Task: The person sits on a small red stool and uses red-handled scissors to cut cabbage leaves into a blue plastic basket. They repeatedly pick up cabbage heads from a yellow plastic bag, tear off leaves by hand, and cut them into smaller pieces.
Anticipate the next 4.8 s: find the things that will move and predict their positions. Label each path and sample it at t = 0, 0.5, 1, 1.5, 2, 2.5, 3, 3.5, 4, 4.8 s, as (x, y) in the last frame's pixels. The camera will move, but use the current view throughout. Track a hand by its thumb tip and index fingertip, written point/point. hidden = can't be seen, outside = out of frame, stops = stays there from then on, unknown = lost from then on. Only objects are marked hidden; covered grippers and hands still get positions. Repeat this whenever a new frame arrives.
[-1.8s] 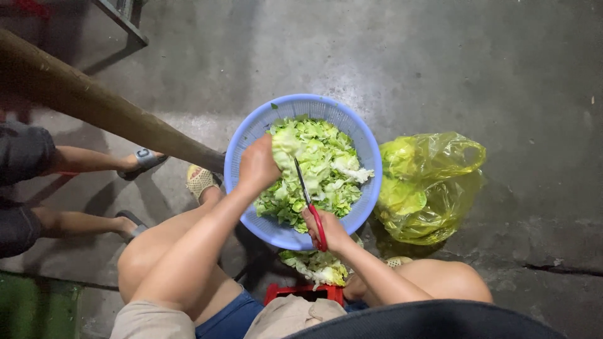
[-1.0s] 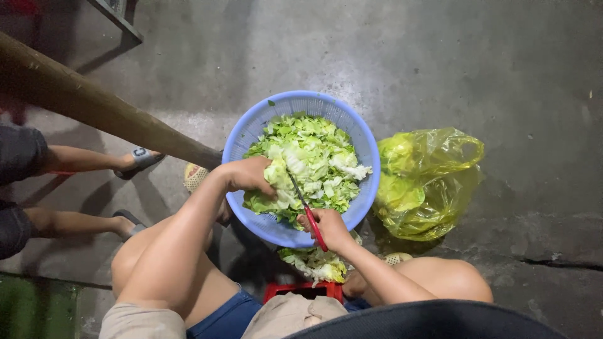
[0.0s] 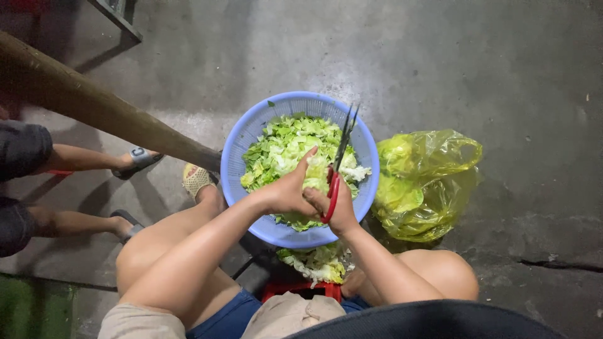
red-handled scissors: (335, 171) (346, 161) (305, 208) (302, 195) (304, 197) (299, 209) (312, 199) (310, 201) (302, 215) (300, 207)
bunch of green cabbage leaves: (316, 176) (312, 174) (275, 128) (281, 129) (280, 143) (272, 142) (281, 151) (286, 154) (271, 138) (283, 149)
left hand: (320, 215)/(317, 148) (316, 153)/(320, 157) (261, 116)/(265, 124) (276, 126)/(278, 129) (280, 134)/(284, 138) (256, 128)/(265, 137) (293, 138)/(284, 139) (285, 138)/(277, 139) (263, 125)/(260, 127) (270, 140)/(278, 144)
right hand: (304, 190)/(317, 176) (324, 165)/(326, 171) (292, 235)/(289, 207) (302, 211)/(282, 198) (290, 204)/(298, 223) (292, 226)/(284, 218) (301, 208)/(296, 199) (304, 203)/(298, 214) (294, 228)/(285, 220) (289, 208)/(295, 234)

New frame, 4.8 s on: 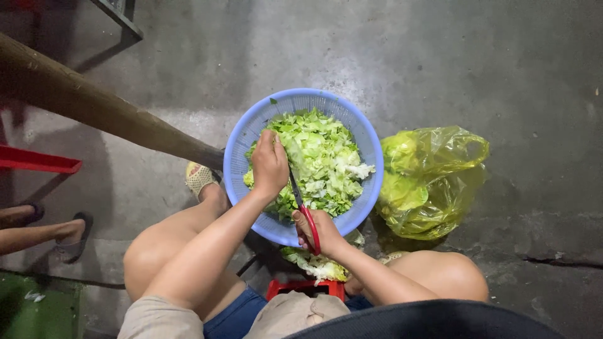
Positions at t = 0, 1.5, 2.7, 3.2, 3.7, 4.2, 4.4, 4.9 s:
red-handled scissors: (301, 207) (300, 216) (308, 200) (320, 194) (307, 210) (309, 206) (312, 201) (324, 229)
left hand: (271, 139)/(279, 143) (264, 133)/(267, 135) (283, 156)/(287, 147) (279, 151)/(283, 143) (284, 151)/(283, 145) (288, 158)/(289, 152) (283, 152)/(281, 142) (312, 185)/(315, 172)
right hand: (291, 208)/(297, 234) (291, 226)/(288, 233) (295, 209)/(301, 217) (308, 196)/(312, 223) (296, 222)/(293, 221) (300, 209)/(303, 231) (299, 210)/(312, 228) (318, 216)/(333, 219)

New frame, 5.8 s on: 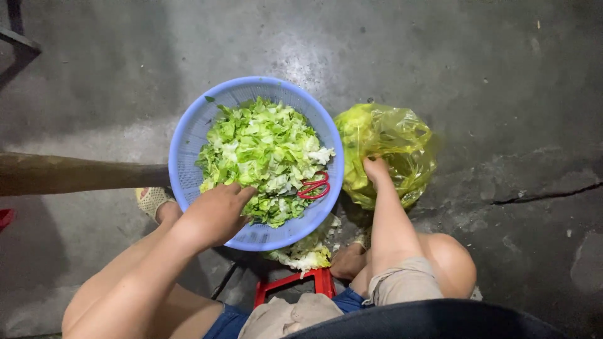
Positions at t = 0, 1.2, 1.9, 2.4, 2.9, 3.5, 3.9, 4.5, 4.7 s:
small pale cabbage head: hidden (281, 168) (269, 191) (272, 215) (286, 215) (272, 184) (276, 162) (272, 158) (270, 163)
left hand: (246, 220)/(250, 194) (240, 200)/(238, 164) (265, 198)/(267, 178) (258, 175)/(275, 179) (275, 203)/(263, 205) (275, 203)/(254, 176) (269, 181)/(254, 174) (268, 175)/(258, 138) (256, 173)/(265, 147)
right hand: (359, 159)/(369, 161) (305, 172)/(309, 178) (295, 188)/(290, 170) (308, 192)/(289, 181) (295, 200)/(296, 199) (288, 188)/(291, 177) (299, 165)/(307, 163) (289, 171)/(292, 171) (283, 189)/(294, 147)

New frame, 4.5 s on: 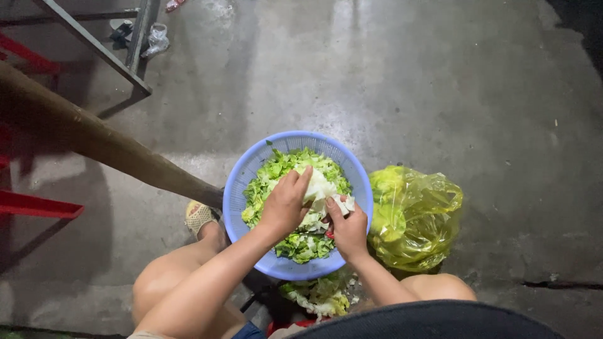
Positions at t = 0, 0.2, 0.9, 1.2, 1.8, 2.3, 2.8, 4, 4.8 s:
red-handled scissors: (330, 234) (330, 234) (330, 234) (330, 234) (330, 234) (330, 234) (330, 234) (330, 234) (324, 254)
small pale cabbage head: (317, 187) (314, 191) (321, 194) (313, 192) (312, 206) (295, 191) (327, 218) (293, 182) (269, 168)
wilted white outer cabbage leaf: (343, 203) (335, 205) (334, 202) (342, 223) (346, 225) (347, 281) (327, 293) stops
left hand: (310, 202)/(309, 169) (300, 197)/(313, 177) (308, 191)/(313, 193) (302, 192)/(306, 190) (330, 233)/(326, 182) (293, 210)/(303, 178) (323, 240)/(339, 204) (277, 163)/(283, 166) (251, 150)/(260, 154)
right hand: (329, 199)/(330, 201) (322, 213)/(335, 181) (334, 191)/(328, 189) (339, 197)/(326, 207) (347, 201)/(330, 204) (329, 269)/(323, 280) (325, 236)/(342, 186) (332, 186)/(327, 190) (332, 262)/(337, 255)

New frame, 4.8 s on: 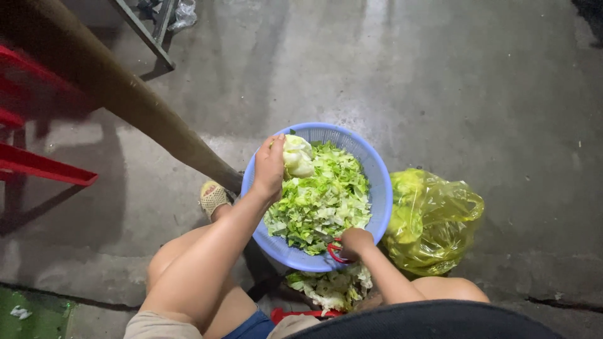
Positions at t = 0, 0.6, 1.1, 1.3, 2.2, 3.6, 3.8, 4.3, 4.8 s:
red-handled scissors: (334, 248) (334, 225) (336, 211) (332, 217) (329, 221) (325, 223) (327, 224) (328, 223) (328, 229)
small pale cabbage head: (296, 155) (289, 150) (311, 160) (308, 159) (305, 164) (316, 171) (314, 169) (313, 173) (305, 161)
left hand: (281, 136)/(288, 140) (271, 130)/(279, 140) (301, 145)/(304, 152) (296, 146)/(298, 150) (297, 152)/(298, 157) (311, 160)/(311, 161) (307, 160)/(309, 162) (316, 167)/(311, 168) (298, 151)/(299, 157)
right hand: (341, 256)/(347, 249) (340, 239)/(317, 240) (310, 242)/(312, 212) (310, 249)/(313, 214) (314, 230)/(318, 245) (319, 223)/(306, 245) (318, 224)/(313, 254) (323, 227)/(315, 244) (319, 236)/(314, 252)

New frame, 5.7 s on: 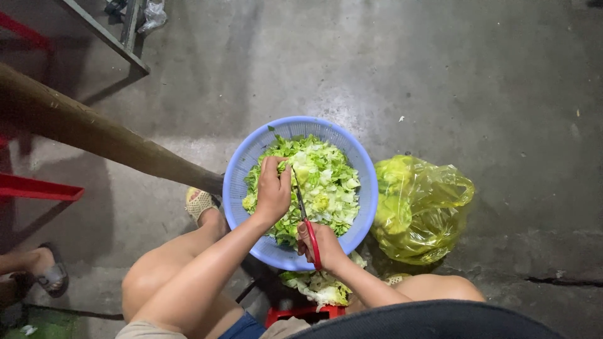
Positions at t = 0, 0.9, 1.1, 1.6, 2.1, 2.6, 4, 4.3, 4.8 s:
red-handled scissors: (305, 219) (297, 230) (302, 220) (306, 219) (314, 252) (335, 222) stops
small pale cabbage head: (285, 170) (275, 161) (285, 176) (281, 171) hidden hidden hidden hidden hidden
left hand: (282, 165)/(286, 162) (275, 160)/(272, 153) (288, 170)/(286, 167) (284, 169)/(282, 163) (289, 170)/(289, 159) (292, 198)/(291, 182) (283, 210)/(288, 194) (276, 216)/(279, 200) (282, 223)/(284, 205)
right hand: (299, 220)/(297, 244) (290, 237)/(284, 238) (294, 227)/(286, 230) (294, 225)/(301, 248) (309, 250)/(322, 250) (305, 216)/(308, 211) (389, 177)/(398, 184) (383, 172)/(393, 173) (394, 177)/(411, 171)

